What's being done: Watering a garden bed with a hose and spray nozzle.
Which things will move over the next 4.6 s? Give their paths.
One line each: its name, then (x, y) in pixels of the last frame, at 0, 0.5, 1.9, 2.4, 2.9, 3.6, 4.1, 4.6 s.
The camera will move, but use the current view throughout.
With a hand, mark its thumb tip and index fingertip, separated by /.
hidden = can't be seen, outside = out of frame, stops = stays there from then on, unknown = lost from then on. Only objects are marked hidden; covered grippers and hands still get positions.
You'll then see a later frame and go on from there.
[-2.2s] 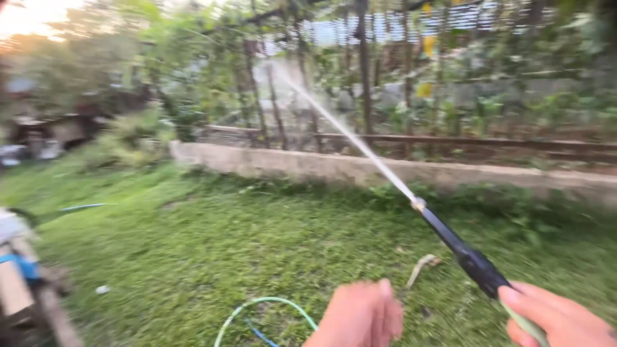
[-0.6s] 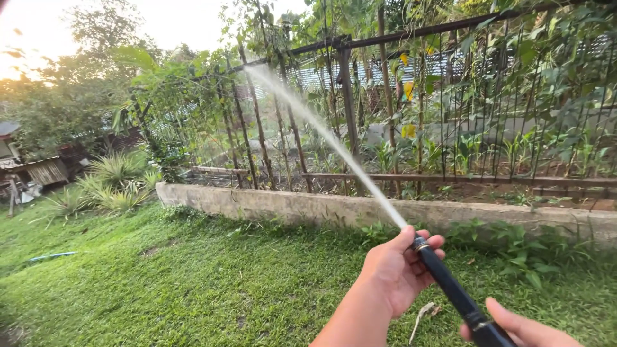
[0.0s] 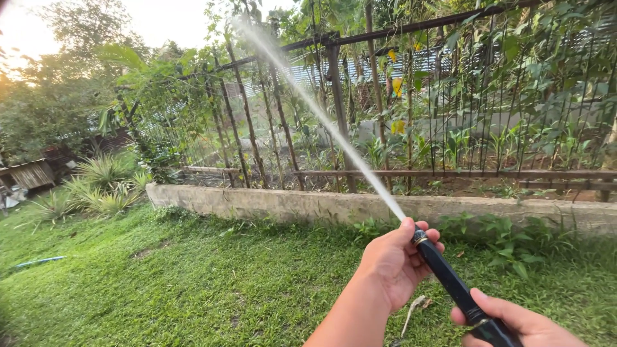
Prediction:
black spray nozzle: (455, 287) (458, 288) (489, 299) (491, 300) (494, 300) (499, 300) (508, 302) (502, 302)
left hand: (407, 218)/(425, 227) (414, 219)/(424, 229) (454, 219)/(456, 236) (440, 208)/(453, 231) (456, 216)/(466, 236) (451, 201)/(455, 234) (470, 218)/(469, 227) (465, 224)/(470, 243)
right hand: (481, 294)/(457, 318) (479, 291)/(461, 320) (502, 297)/(489, 329) (508, 299)/(490, 329) (510, 304)/(498, 336) (520, 298)/(506, 332) (527, 304)/(524, 334) (515, 307)/(520, 337)

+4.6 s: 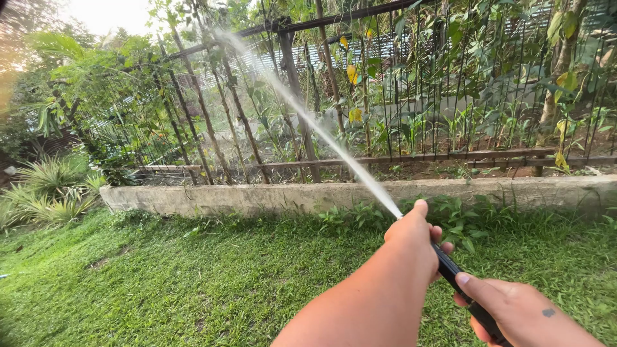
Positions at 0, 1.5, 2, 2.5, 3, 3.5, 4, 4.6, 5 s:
black spray nozzle: (453, 275) (463, 282) (458, 290) (473, 285) (475, 292) (481, 297) (487, 305) (492, 303) (507, 290)
left hand: (419, 205)/(424, 222) (419, 195)/(422, 222) (432, 211)/(431, 230) (417, 181)/(422, 220) (425, 200)/(432, 224) (441, 213)/(447, 233) (462, 222)/(461, 243) (463, 217)/(467, 239) (452, 191)/(455, 229)
right hand: (464, 278)/(469, 305) (481, 288)/(471, 319) (480, 300)/(478, 328) (499, 288)/(480, 321) (498, 291)/(486, 327) (506, 302)/(495, 338) (510, 313)/(505, 343) (518, 310)/(510, 343) (535, 297)/(516, 329)

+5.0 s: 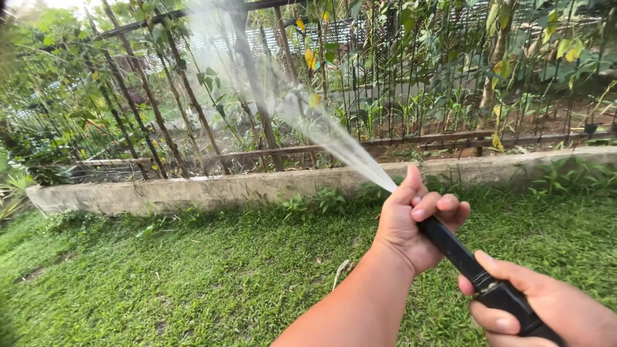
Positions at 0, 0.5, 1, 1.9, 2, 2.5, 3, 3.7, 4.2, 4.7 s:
black spray nozzle: (461, 258) (462, 267) (465, 270) (460, 262) (456, 261) (448, 277) (450, 265) (432, 278) (431, 278) (405, 253)
left hand: (410, 167)/(413, 204) (426, 188)/(432, 208) (446, 189)/(442, 208) (431, 179)/(430, 206) (424, 174)/(423, 203) (414, 211)/(421, 214) (415, 183)/(416, 208) (401, 225)/(407, 224) (411, 228)/(419, 251) (388, 220)/(394, 235)
right hand: (485, 262)/(469, 292) (482, 266)/(471, 298) (479, 271)/(467, 301) (479, 261)/(461, 289) (475, 262)/(459, 289) (455, 268)/(451, 300) (469, 269)/(455, 294) (447, 277)/(441, 305) (446, 274)/(435, 302) unknown

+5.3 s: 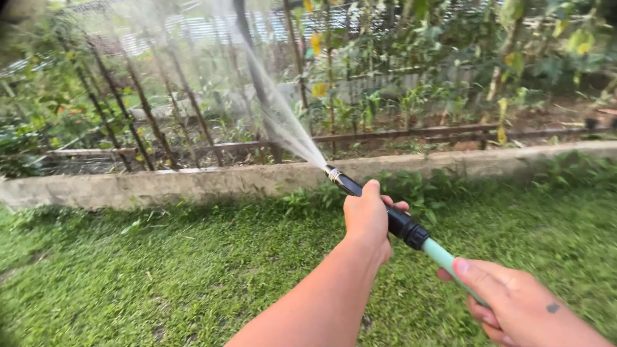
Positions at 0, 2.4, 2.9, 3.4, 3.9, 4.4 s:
black spray nozzle: (384, 210) hidden hidden (132, 88) (140, 85) (140, 86)
light green garden hose: (443, 258) hidden hidden (180, 120) (194, 126) (193, 124)

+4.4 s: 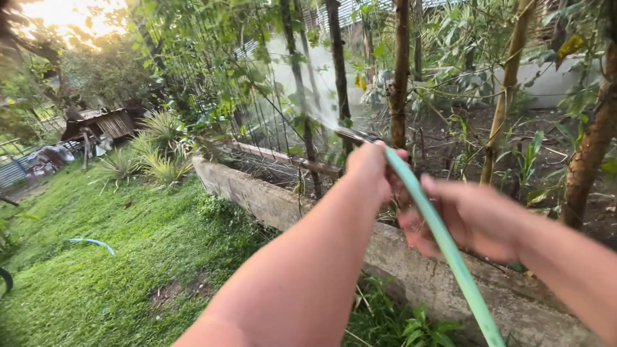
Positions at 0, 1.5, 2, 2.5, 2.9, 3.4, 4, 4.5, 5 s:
black spray nozzle: (359, 138) (381, 154) (333, 153) (288, 155) (287, 160) (289, 154) (278, 155) (279, 156) (286, 153)
light green garden hose: (443, 241) (428, 221) (399, 219) (347, 216) (340, 219) (340, 215) (335, 213) (337, 212) (341, 210)
left hand: (381, 145)/(393, 152) (387, 166)/(394, 166) (339, 155)/(354, 159) (297, 157)/(308, 161) (291, 162)/(304, 166) (292, 157)/(305, 161) (282, 156)/(295, 159) (286, 156)/(298, 160) (291, 155)/(303, 159)

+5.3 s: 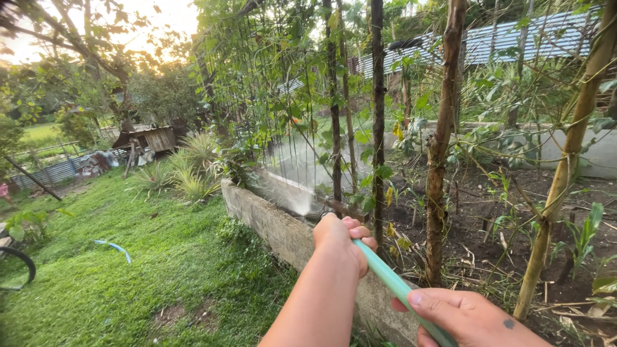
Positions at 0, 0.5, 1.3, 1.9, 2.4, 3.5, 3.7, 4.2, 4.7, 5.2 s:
black spray nozzle: (324, 216) (323, 207) (396, 181) (524, 141) (523, 149) (507, 172) (506, 173) (483, 171) (416, 180) (326, 179)
light green garden hose: (389, 277) (381, 278) (467, 266) outside outside outside outside (588, 262) (498, 261) (381, 243)
left hand: (334, 214)/(346, 221) (329, 209)/(342, 216) (406, 183)/(423, 194) (554, 148)/(577, 157) (566, 163)/(574, 160) (543, 184)/(559, 183) (543, 184)/(562, 182) (514, 183)/(526, 183) (440, 190)/(450, 190) (347, 185)/(352, 185)
right hand: (412, 291)/(404, 308) (401, 292)/(393, 309) (494, 292)/(478, 303) outside outside outside outside outside/(602, 302) (526, 278)/(512, 295) (395, 255)/(385, 273)

